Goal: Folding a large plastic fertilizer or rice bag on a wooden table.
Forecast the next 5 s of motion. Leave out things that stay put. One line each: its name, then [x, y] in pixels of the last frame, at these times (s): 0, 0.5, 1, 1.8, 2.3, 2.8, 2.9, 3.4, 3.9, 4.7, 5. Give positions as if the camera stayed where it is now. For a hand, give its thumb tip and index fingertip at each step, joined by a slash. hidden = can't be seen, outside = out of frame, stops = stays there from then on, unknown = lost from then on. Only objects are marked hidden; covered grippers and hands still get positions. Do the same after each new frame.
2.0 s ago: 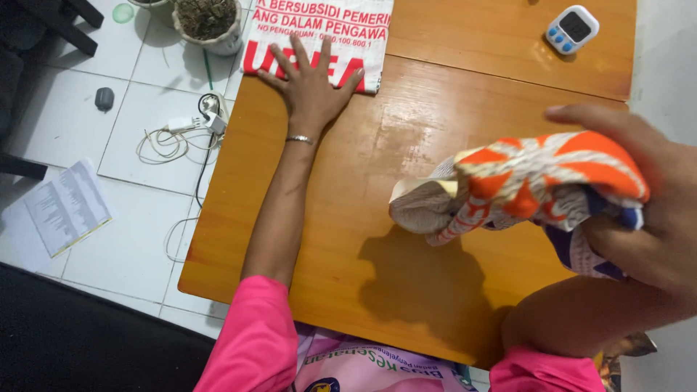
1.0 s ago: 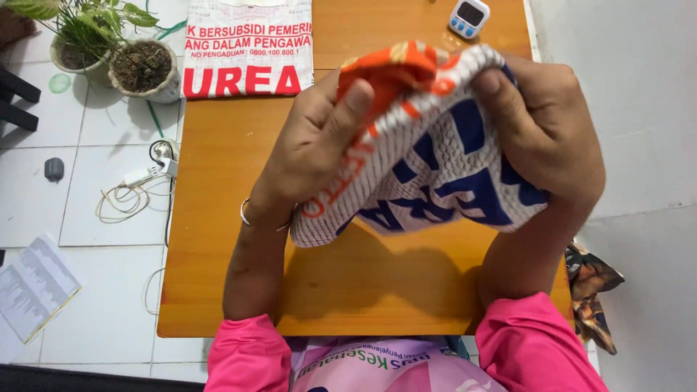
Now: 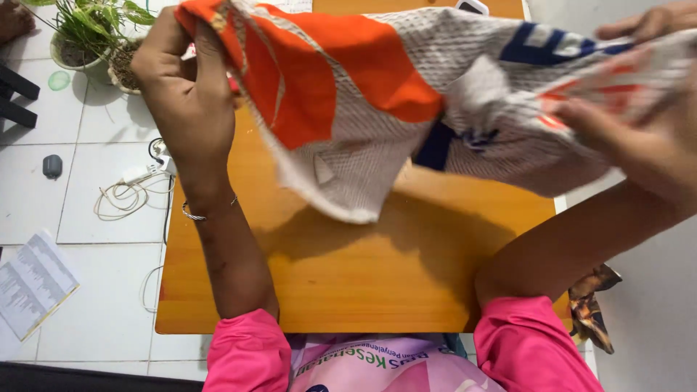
white, orange and blue BULOG rice-sack print shirt: [419, 103] [426, 88] [399, 121] [385, 124] [364, 272] [354, 335] [365, 296] [376, 224] [376, 221] [374, 201] [378, 211]
left hand: [204, 16]/[222, 35] [202, 18]/[226, 17] [211, 68]/[234, 40] [198, 116]/[145, 115] [128, 281]/[116, 290] [87, 280]/[76, 259] [118, 262]/[106, 236] [248, 124]/[233, 115] [269, 158]/[270, 150] [311, 214]/[301, 169] [334, 277]/[320, 237]
right hand: [564, 107]/[614, 36] [633, 52]/[624, 34] [514, 86]/[565, 58] [671, 97]/[654, 78] [558, 263]/[562, 227] [631, 313]/[621, 278] [627, 251]/[611, 224] [559, 105]/[558, 108] [544, 100]/[549, 103] [527, 118]/[542, 121] [526, 119]/[542, 118]

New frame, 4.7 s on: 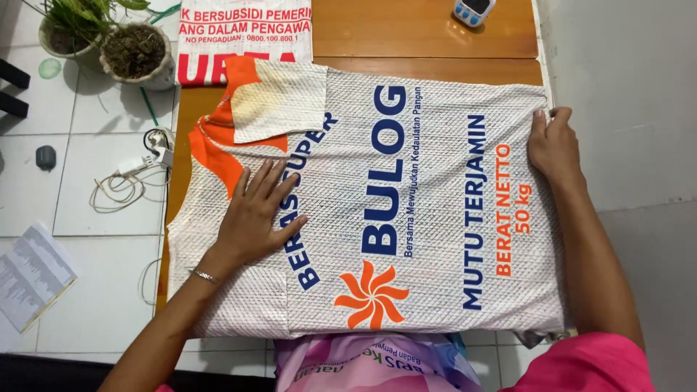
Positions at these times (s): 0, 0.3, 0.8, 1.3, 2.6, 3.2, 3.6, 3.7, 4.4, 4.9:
white, orange and blue BULOG rice-sack print shirt: [372, 205] [377, 216] [378, 219] [379, 232] [375, 227] [367, 225] [366, 225] [366, 225] [368, 220] [364, 223]
left hand: [306, 223]/[295, 176] [331, 291]/[316, 247] [307, 305]/[312, 293] [321, 335]/[318, 326] [286, 193]/[272, 150] [268, 198]/[266, 185] [279, 198]/[277, 188] [282, 197]/[278, 190] [276, 177]/[272, 172] [269, 175]/[264, 155]
right hand: [538, 112]/[555, 114] [537, 113]/[555, 111] [538, 240]/[568, 219] [551, 259]/[578, 244] [512, 130]/[532, 104] [491, 128]/[511, 98] [497, 127]/[517, 100] [497, 127]/[517, 99] [497, 124]/[516, 98] [495, 126]/[511, 99]

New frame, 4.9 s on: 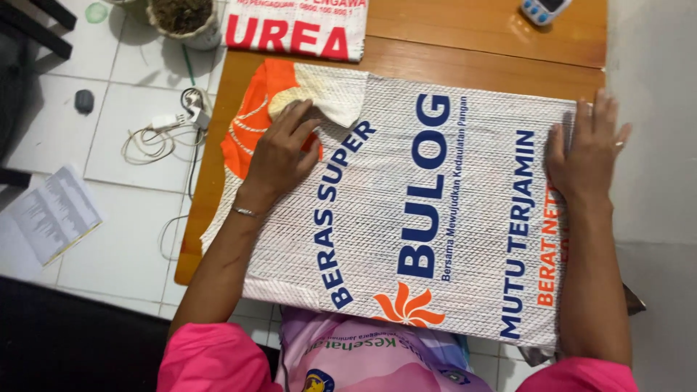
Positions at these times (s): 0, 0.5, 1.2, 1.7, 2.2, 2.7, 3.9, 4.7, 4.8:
left hand: [317, 143]/[316, 122] [306, 132]/[296, 118] [307, 48]/[300, 12] [287, 119]/[259, 79] [288, 126]/[271, 94] [324, 191]/[315, 146] [463, 162]/[456, 110] [489, 155]/[480, 106] [504, 158]/[499, 110]
right hand: [553, 130]/[577, 105] [357, 133]/[354, 98] [365, 56]/[376, 14] [378, 102]/[391, 64] [578, 149]/[602, 130] [594, 235]/[601, 227] [592, 128]/[615, 110] [593, 124]/[610, 109] [604, 122]/[595, 119]

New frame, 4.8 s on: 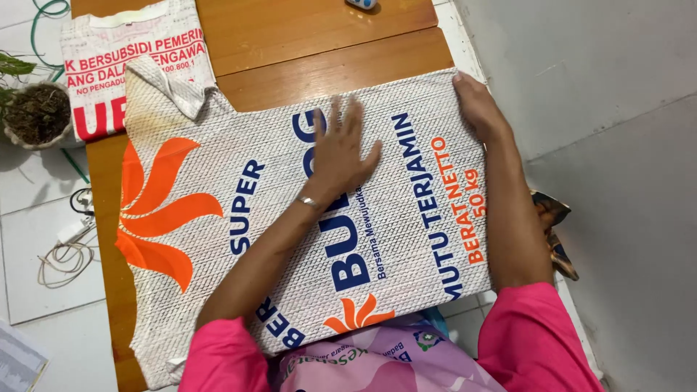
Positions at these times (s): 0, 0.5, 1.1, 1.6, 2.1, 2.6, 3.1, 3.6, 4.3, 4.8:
white, orange and blue BULOG rice-sack print shirt: [321, 216] [318, 214] [317, 213] [323, 215] [319, 227] [330, 222] [328, 220] [308, 230] stops
left hand: [382, 144]/[360, 103] [457, 124]/[446, 83] [429, 135]/[411, 89] [215, 185]/[186, 151] [200, 159]/[172, 129] [164, 87]/[140, 62] [146, 66]/[135, 59] [129, 163]/[122, 152] [156, 216]/[151, 207] [157, 220]/[150, 211]
right hand: [456, 77]/[453, 75] [475, 65]/[474, 58] [477, 67]/[474, 58] [476, 68]/[476, 61] [309, 138]/[301, 116] [200, 99]/[188, 75] [204, 82]/[189, 57] [197, 115]/[184, 104] [234, 179]/[222, 173] [238, 185]/[229, 176]

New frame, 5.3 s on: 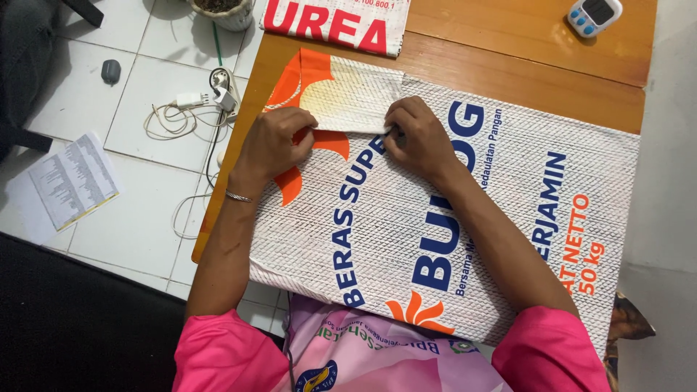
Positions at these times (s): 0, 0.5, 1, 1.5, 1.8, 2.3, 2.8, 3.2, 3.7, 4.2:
white, orange and blue BULOG rice-sack print shirt: [427, 209] [424, 209] [425, 210] [423, 212] [423, 208] [421, 209] [428, 212] [429, 210] [432, 196] [426, 202]
left hand: [310, 131]/[311, 124] [379, 108]/[384, 77] [327, 89]/[298, 49] [328, 91]/[290, 54] [361, 112]/[349, 68] [366, 119]/[353, 72] [344, 80]/[344, 62] [340, 66]/[337, 56] [340, 37]/[332, 28] [338, 28]/[333, 14]
right hand: [391, 135]/[392, 125] [383, 121]/[391, 83] [381, 121]/[391, 83] [381, 123]/[391, 85] [382, 122]/[393, 83] [498, 121]/[516, 87] [646, 133]/[656, 123] [657, 145]/[650, 142] [676, 121]/[674, 117] [655, 107]/[671, 88]

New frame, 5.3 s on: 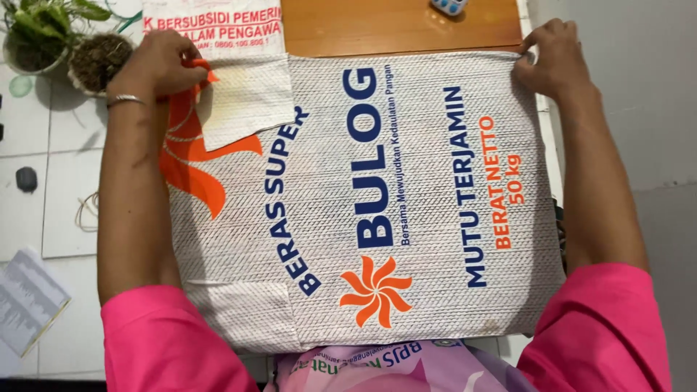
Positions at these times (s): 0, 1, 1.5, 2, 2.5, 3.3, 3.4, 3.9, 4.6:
white, orange and blue BULOG rice-sack print shirt: [359, 201] [361, 208] [361, 210] [364, 207] [362, 212] [359, 206] [359, 205] [346, 212] [353, 209]
left hand: [201, 71]/[194, 57] [154, 131]/[155, 118] [183, 185]/[184, 173] [187, 190]/[190, 179] [311, 155]/[303, 116] [244, 144]/[212, 110] [241, 145]/[209, 112] [466, 150]/[457, 104] [370, 156]/[358, 113]
right hand: [525, 60]/[526, 50] [591, 95]/[589, 95] [563, 155]/[557, 147] [557, 159]/[550, 153] [331, 160]/[331, 120] [497, 107]/[523, 83] [516, 100]/[531, 87] [532, 101]/[540, 104] [531, 99]/[534, 108]

